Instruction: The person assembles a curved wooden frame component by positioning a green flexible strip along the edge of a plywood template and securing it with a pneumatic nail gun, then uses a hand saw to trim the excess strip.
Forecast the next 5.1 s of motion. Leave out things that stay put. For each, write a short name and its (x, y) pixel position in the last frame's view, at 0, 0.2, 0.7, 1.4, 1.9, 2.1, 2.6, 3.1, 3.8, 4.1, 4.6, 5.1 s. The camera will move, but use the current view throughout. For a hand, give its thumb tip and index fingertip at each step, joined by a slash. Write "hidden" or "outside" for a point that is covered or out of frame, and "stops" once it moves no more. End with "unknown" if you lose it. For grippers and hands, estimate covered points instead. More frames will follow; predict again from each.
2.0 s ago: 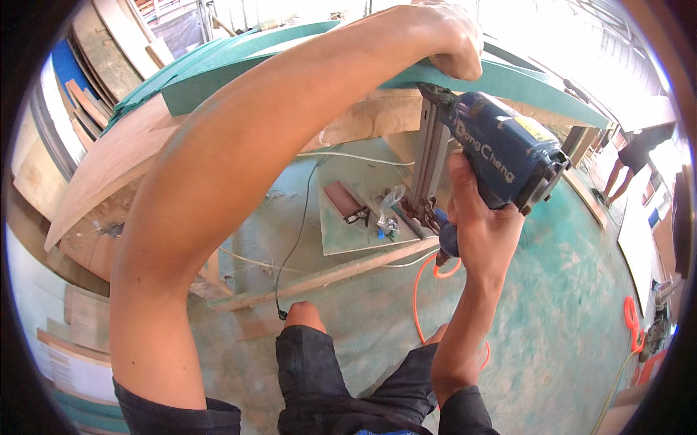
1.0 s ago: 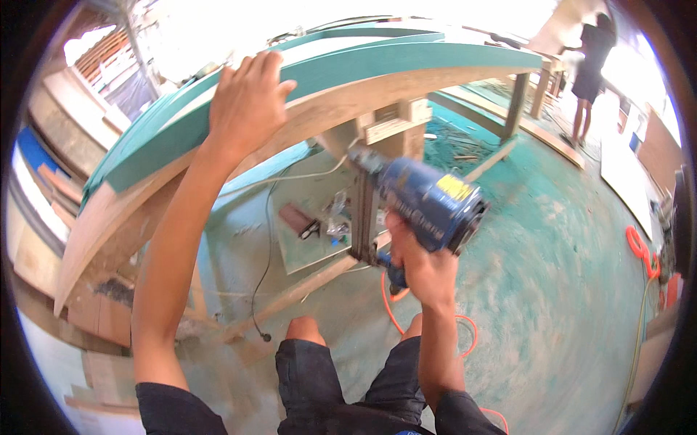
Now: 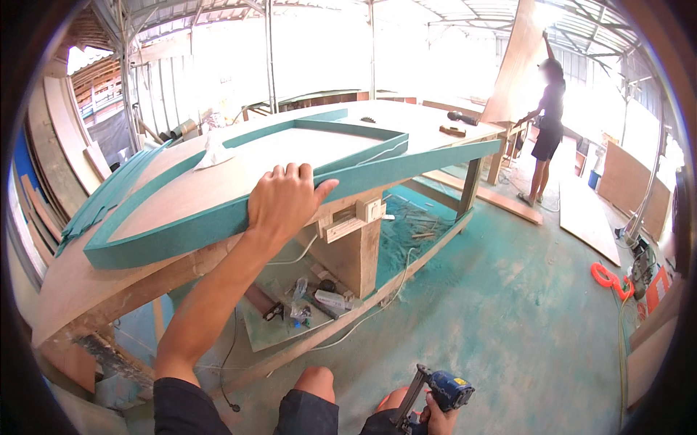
blue pneumatic nail gun: (441, 391) (450, 393) (458, 383) (467, 384) (468, 322) (477, 294) (514, 107) (448, 116) stops
hand saw with wooden handle: (450, 130) (450, 130) (450, 130) (450, 130) (450, 130) (450, 130) (450, 130) (450, 130) (435, 132) (433, 116) (443, 103) (420, 121)
curved plywood frame edged with green strips: (256, 165) (247, 168) (269, 157) (274, 163) (283, 175) (279, 173) (290, 170) (283, 169) (285, 170) (286, 164) (280, 172) (285, 172)
left hand: (329, 185)/(296, 179) (324, 188)/(292, 177) (341, 177)/(333, 147) (352, 175)/(355, 146) (346, 193)/(352, 154) (346, 212)/(343, 165) (359, 208)/(334, 184) (357, 215)/(322, 184) (371, 208)/(330, 183) (334, 218)/(315, 247) (304, 248)/(307, 276) (314, 250)/(323, 285)
right hand: (430, 396)/(429, 404) (439, 391)/(438, 397) (443, 386)/(445, 386) (455, 388)/(456, 386) (455, 335)/(457, 335) (462, 313)/(465, 318) (509, 125)/(517, 122) (445, 129)/(449, 120) (451, 147)/(448, 148) (444, 132)/(445, 134) (450, 113)/(453, 117) (427, 129)/(433, 132)

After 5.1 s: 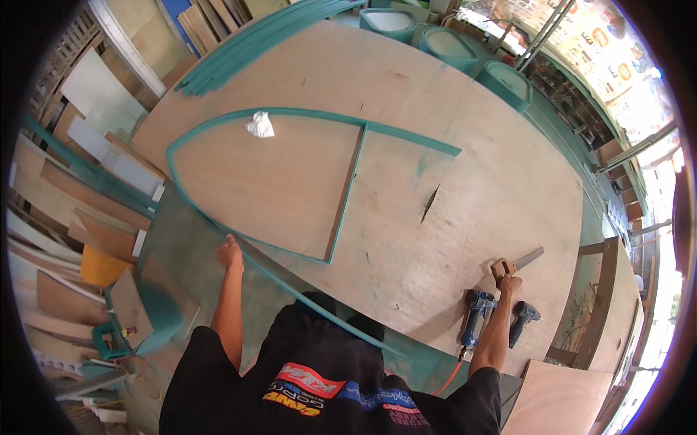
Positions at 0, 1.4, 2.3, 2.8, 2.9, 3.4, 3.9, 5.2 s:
blue pneumatic nail gun: (476, 315) (476, 315) (476, 315) (476, 315) (476, 315) (476, 315) (483, 318) (308, 321)
hand saw with wooden handle: (514, 264) (499, 263) stops
left hand: (232, 230)/(233, 238) (257, 217)/(267, 229) (265, 219)/(277, 234) (264, 221)/(276, 233) (264, 220)/(275, 232) (280, 228)/(289, 238) (274, 229)/(282, 238) (280, 223)/(286, 233)
right hand: (508, 274)/(510, 282) (396, 286)/(394, 275) (283, 242)/(286, 236) (287, 244)/(280, 233) (292, 245)/(279, 232) (296, 250)/(281, 235) (457, 296)/(475, 289) (310, 319)/(308, 315)

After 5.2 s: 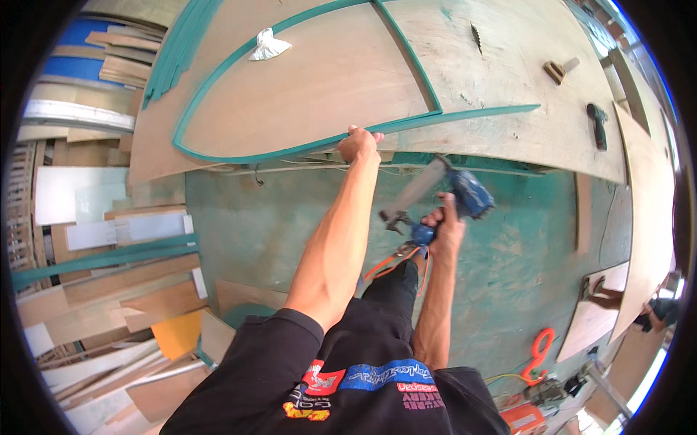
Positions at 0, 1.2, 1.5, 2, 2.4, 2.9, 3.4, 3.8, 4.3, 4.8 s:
blue pneumatic nail gun: (452, 198) (313, 192) (305, 190) (307, 192) (318, 198) (401, 236) (405, 227) (410, 182) (422, 174) (429, 177)
curved plywood frame edged with green strips: (316, 87) (304, 96) (300, 94) (306, 95) (308, 95) (310, 99) (309, 92) (301, 79) (314, 90) (322, 94)
left hand: (348, 125)/(359, 135) (364, 125)/(374, 130) (357, 123)/(369, 129) (357, 123)/(373, 133) (359, 123)/(376, 132) (356, 120)/(370, 129) (374, 125)/(366, 120) (376, 118)/(391, 100) (376, 129)/(392, 117) (383, 139)/(399, 127)
right hand: (451, 195)/(443, 196) (325, 223)/(317, 225) (323, 222)/(315, 225) (330, 221)/(320, 223) (366, 212)/(355, 210) (395, 231)/(384, 228) (408, 221)/(395, 216) (418, 182)/(404, 181) (417, 178)/(402, 176) (413, 171)/(405, 175)

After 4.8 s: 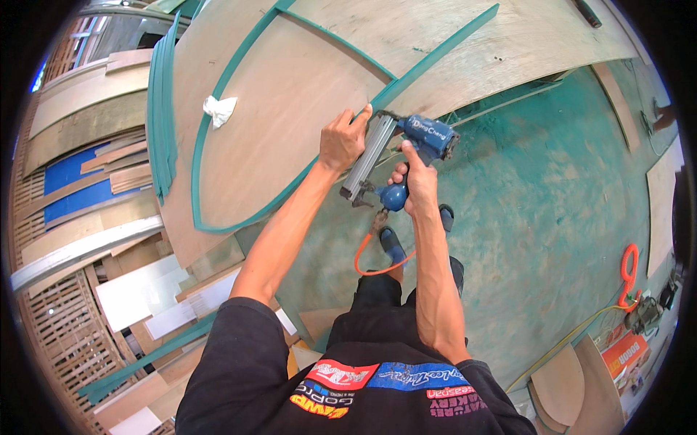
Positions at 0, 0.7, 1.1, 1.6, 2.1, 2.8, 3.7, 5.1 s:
blue pneumatic nail gun: (412, 145) (413, 146) (412, 147) (413, 147) (412, 148) (429, 123) (433, 121) (433, 119)
curved plywood frame edged with green strips: (278, 120) (282, 119) (283, 121) (285, 119) (287, 118) (293, 109) (305, 100) (305, 100)
left hand: (362, 126)/(369, 107) (372, 118)/(372, 100) (370, 118)/(364, 113) (370, 113)/(364, 111) (372, 112)/(366, 110) (385, 99)/(383, 79) (383, 100)/(388, 84) (393, 86)/(375, 95)
right hand: (405, 144)/(400, 151) (402, 144)/(399, 154) (402, 145)/(398, 152) (403, 145)/(398, 155) (403, 146)/(396, 155) (421, 122)/(416, 136) (422, 120)/(417, 133) (420, 119)/(415, 130)

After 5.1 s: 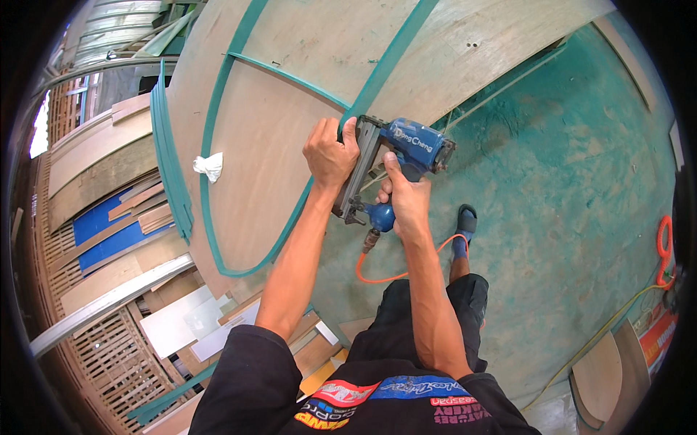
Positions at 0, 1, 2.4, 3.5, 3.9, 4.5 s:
blue pneumatic nail gun: (403, 150) (402, 149) (466, 232) (465, 237) (423, 213) (411, 209)
curved plywood frame edged with green strips: (266, 161) (266, 162) (259, 168) (258, 178) (277, 184) (277, 180)
left hand: (354, 119)/(338, 134) (349, 117)/(334, 136) (355, 112)/(342, 125) (368, 156)/(353, 167) (365, 171)/(354, 176) (365, 165)/(353, 170)
right hand: (387, 154)/(386, 166) (388, 153)/(386, 164) (462, 231)/(451, 226) (463, 239)/(450, 234) (417, 218)/(404, 216) (403, 214)/(391, 211)

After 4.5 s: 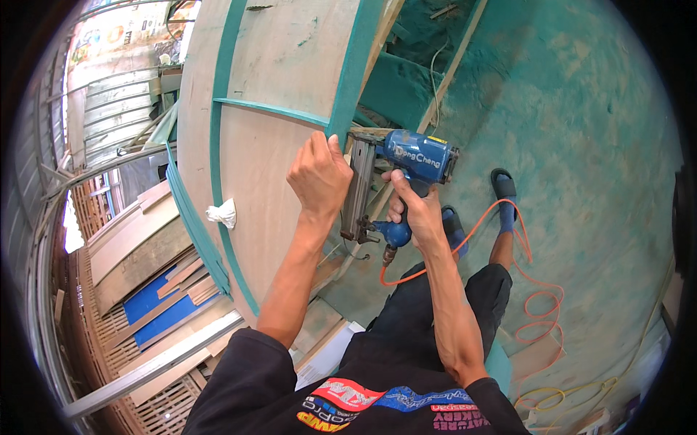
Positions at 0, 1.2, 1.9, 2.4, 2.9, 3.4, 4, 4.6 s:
blue pneumatic nail gun: (405, 165) (403, 169) (467, 195) (554, 222) (518, 212) (534, 206) (523, 210) (516, 218)
curved plywood frame edged with green strips: (261, 190) (258, 188) (267, 197) (259, 196) (262, 196) (261, 202) (255, 206) (255, 214)
left hand: (334, 138)/(325, 149) (333, 136)/(320, 149) (364, 175)/(375, 165) (330, 177)/(332, 155) (343, 200)/(340, 182) (344, 213)/(347, 193) (345, 218)/(343, 194) (349, 218)/(345, 191)
right hand: (395, 172)/(387, 179) (391, 178)/(386, 187) (474, 194)/(457, 199) (563, 213)/(551, 217) (524, 204)/(515, 216) (537, 200)/(529, 212) (527, 203)/(520, 217) (518, 208)/(514, 224)

